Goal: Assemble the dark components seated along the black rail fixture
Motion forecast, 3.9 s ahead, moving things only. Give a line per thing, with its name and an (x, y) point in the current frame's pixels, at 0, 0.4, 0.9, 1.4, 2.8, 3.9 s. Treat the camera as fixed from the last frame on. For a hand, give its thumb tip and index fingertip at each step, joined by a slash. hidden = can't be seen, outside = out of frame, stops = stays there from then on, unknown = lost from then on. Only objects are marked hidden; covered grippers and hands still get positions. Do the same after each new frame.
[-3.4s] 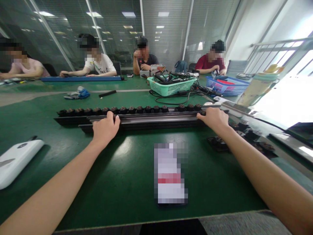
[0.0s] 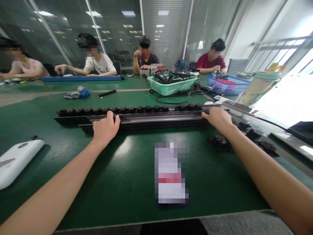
right hand: (202, 113)/(208, 116) (202, 112)/(211, 114) (201, 113)/(210, 114) (203, 113)/(211, 115) (205, 113)/(213, 116) (207, 113)/(215, 111)

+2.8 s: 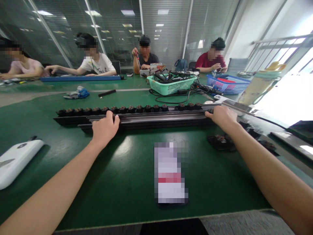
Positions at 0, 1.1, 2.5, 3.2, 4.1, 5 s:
right hand: (205, 113)/(213, 115) (207, 112)/(215, 111) (209, 112)/(216, 111) (209, 111)/(218, 111) (210, 111)/(218, 111) (212, 111)/(221, 110)

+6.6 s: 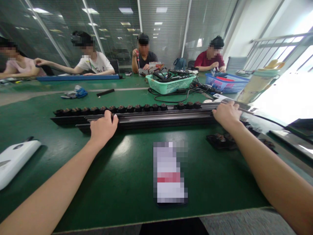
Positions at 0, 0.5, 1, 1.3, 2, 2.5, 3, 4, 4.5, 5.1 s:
small black socket module: (216, 108) (217, 108) (219, 108) (222, 107) (226, 104) (228, 118) (217, 127) (211, 128) stops
right hand: (213, 110)/(221, 108) (215, 109)/(223, 108) (218, 109)/(224, 108) (220, 109)/(226, 108) (222, 100)/(234, 102) (220, 113)/(232, 116) (213, 121)/(221, 125) (169, 116)/(168, 117) (168, 116)/(171, 121) (168, 116)/(170, 120)

